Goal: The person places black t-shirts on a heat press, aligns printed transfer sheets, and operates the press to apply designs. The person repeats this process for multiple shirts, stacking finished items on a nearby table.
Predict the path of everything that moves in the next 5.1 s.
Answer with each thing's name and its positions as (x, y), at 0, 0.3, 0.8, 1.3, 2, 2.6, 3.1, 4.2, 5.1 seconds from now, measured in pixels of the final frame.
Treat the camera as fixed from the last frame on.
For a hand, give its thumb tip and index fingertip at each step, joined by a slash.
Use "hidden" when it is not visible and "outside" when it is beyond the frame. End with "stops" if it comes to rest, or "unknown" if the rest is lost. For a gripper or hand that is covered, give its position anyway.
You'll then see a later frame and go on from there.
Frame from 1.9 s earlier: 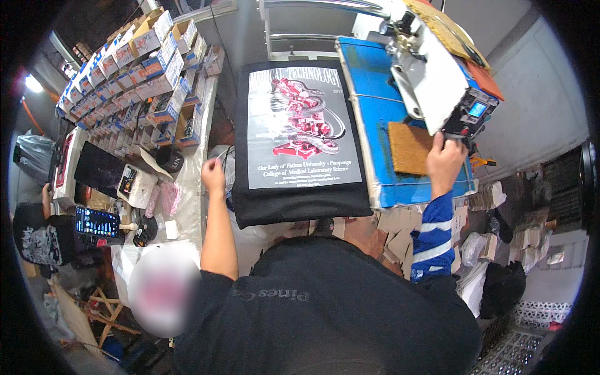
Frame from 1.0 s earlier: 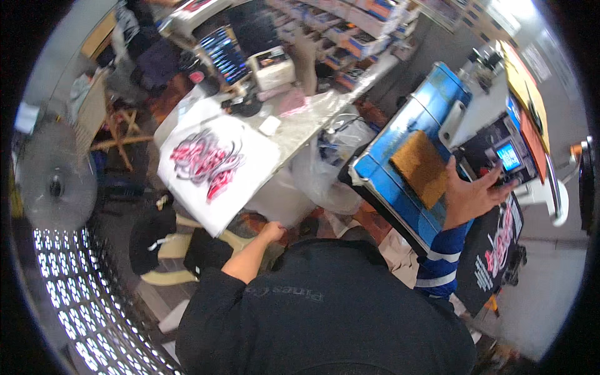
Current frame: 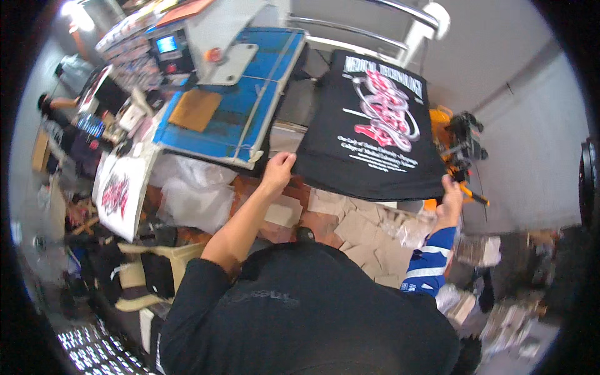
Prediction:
black printed t-shirt: (375, 122) (364, 159) outside outside outside stops
black printed t-shirt: hidden (195, 368) (195, 368) (195, 368) (195, 368) (195, 368) (195, 368) (195, 363) (143, 333)
large translucent transfer film: hidden (187, 370) (187, 370) (187, 370) (187, 370) (193, 359) (192, 354) (151, 212) (186, 219)
left hand: (293, 155)/(297, 158) (250, 190)/(265, 179) unknown
right hand: (447, 176)/(445, 171) (495, 62)/(474, 47) (93, 370)/(89, 367) outside (215, 358)/(218, 363) (185, 353)/(187, 351) (170, 355)/(170, 355) (178, 211)/(183, 195) (199, 264)/(187, 250)

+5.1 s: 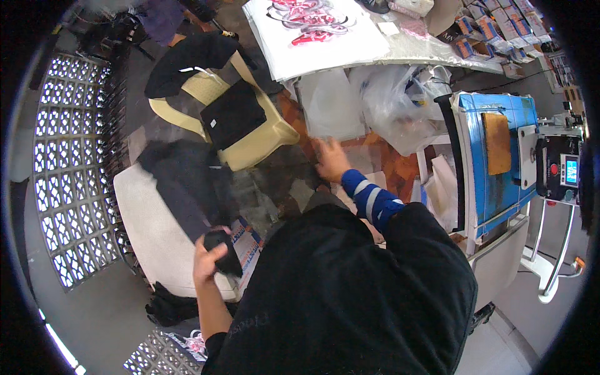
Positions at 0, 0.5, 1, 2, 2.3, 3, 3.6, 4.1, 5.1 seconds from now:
black printed t-shirt: (192, 202) (340, 229) (428, 293) (481, 265) (490, 274) (451, 369) (412, 337) (473, 309) (479, 256)
small clear transfer film: hidden hidden hidden hidden hidden (452, 374) (412, 363) (470, 350) (509, 270)
left hand: (225, 249)/(224, 232) (301, 261)/(294, 250) (426, 252)/(427, 252) (533, 195)/(531, 190) (536, 232)/(535, 229) (480, 350)/(483, 356) (442, 341)/(449, 341) (526, 272)/(529, 270) (528, 217)/(533, 211)
right hand: (315, 165)/(318, 140) (398, 220)/(395, 208) (426, 317)/(445, 316) (508, 286)/(505, 287) (516, 281)/(508, 283) outside outside (467, 365)/(468, 365) (512, 272)/(517, 270)

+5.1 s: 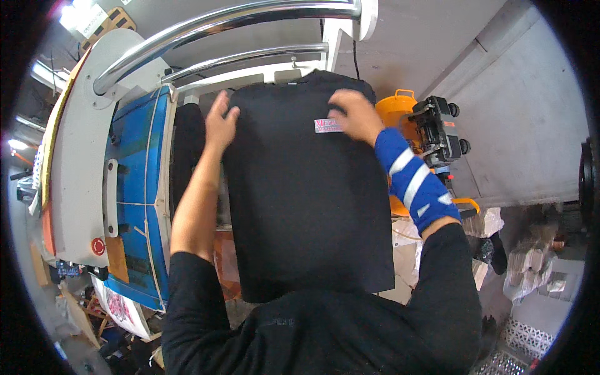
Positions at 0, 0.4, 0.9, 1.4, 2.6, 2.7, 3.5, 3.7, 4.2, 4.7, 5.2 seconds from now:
blue heat press head with control box: (120, 187) (120, 187) (120, 187) (124, 197) (157, 236) stops
black printed t-shirt with transfer film: (186, 150) (186, 150) (186, 150) (186, 150) (186, 150) (186, 150) (186, 150) (186, 150) (186, 150) (159, 191) (153, 198)
small clear transfer film: (329, 126) (325, 121) (319, 116) (326, 198) hidden hidden hidden hidden hidden hidden hidden
left hand: (234, 107)/(228, 95) (204, 217)/(202, 208) (93, 262)/(85, 261) (107, 250)/(97, 252) (180, 258)/(183, 256) (182, 265)/(183, 261) (138, 253)/(134, 249) (143, 249)/(139, 247) (138, 249)/(135, 247) (155, 259)/(145, 247) (123, 250)/(129, 253)
right hand: (334, 114)/(333, 101) (320, 129)/(313, 124) (325, 109)/(318, 99) (340, 189)/(337, 185) (227, 246)/(284, 243) (221, 240)/(278, 228) (312, 196)/(373, 183) (309, 204)/(371, 188) (310, 202)/(363, 203) (192, 252)/(200, 240) (177, 255)/(178, 254)

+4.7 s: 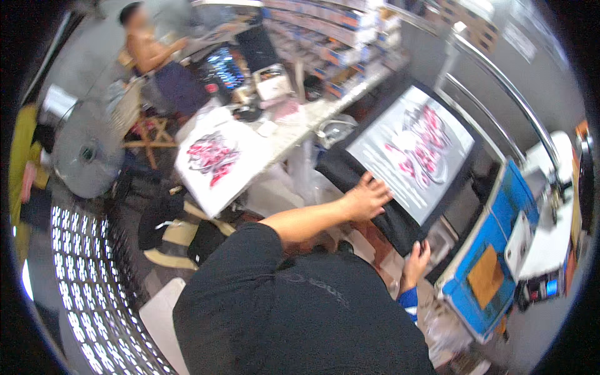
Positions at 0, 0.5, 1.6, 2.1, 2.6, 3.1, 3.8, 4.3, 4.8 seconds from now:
black printed t-shirt with transfer film: (408, 159) (409, 161) (116, 326) (178, 339) stops
plain black t-shirt: (206, 242) (206, 242) (206, 242) (206, 242) (206, 242) (212, 246) (230, 273) (312, 256) (357, 334)
left hand: (381, 211)/(391, 195) (322, 151)/(314, 157) outside outside (245, 279)/(249, 282) (209, 261)/(209, 267) (209, 262)/(212, 261) (254, 265)/(257, 265) (357, 319)/(363, 316)
right hand: (418, 243)/(425, 240) (423, 238)/(420, 237) (97, 256)/(99, 259) (219, 270)/(221, 263) (344, 242)/(348, 241) (306, 262)/(313, 262) (242, 259)/(243, 253) (376, 282)/(369, 278) (376, 352)/(377, 344)

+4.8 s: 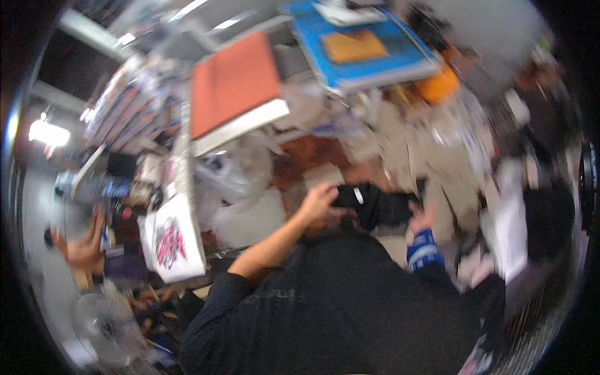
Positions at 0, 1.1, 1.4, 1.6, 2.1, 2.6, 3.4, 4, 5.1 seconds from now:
plain black t-shirt: (375, 206) (271, 196) (259, 201) (247, 201) (235, 183) (227, 183) (231, 150) (244, 149) (384, 200)
left hand: (337, 192)/(340, 185) (270, 206)/(274, 202) (253, 208)/(257, 204) (239, 203)/(242, 202) (220, 186)/(221, 175) (219, 179)/(214, 170) (188, 176)/(186, 168) (226, 151)/(226, 143) (304, 120)/(309, 114)
right hand: (423, 200)/(415, 196) (292, 216)/(287, 211) (283, 215)/(281, 210) (273, 206)/(270, 201) (267, 197)/(266, 191) (271, 189)/(262, 188) (303, 118)/(294, 112) (270, 165)/(274, 146) (446, 247)/(455, 249)

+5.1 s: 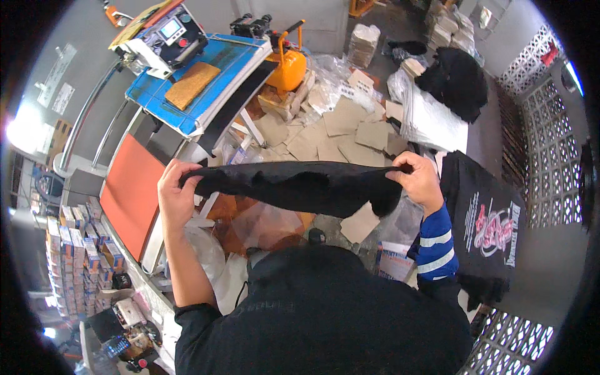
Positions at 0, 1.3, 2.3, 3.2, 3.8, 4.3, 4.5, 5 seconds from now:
plain black t-shirt: (300, 186) (279, 225) (128, 233) (151, 198) stops
left hand: (197, 177)/(197, 170) (223, 227)/(217, 224) (94, 290)/(94, 291) (100, 207)/(101, 212) (122, 191)/(114, 188) (147, 262)/(143, 262) (152, 266)/(155, 265) (147, 270)/(149, 267)
right hand: (388, 174)/(396, 169) (335, 195)/(340, 191) (140, 117)/(138, 118) (141, 112)/(145, 111) (126, 176)/(122, 162) (192, 168)/(196, 152) (193, 162)/(198, 162) (200, 158)/(200, 160)

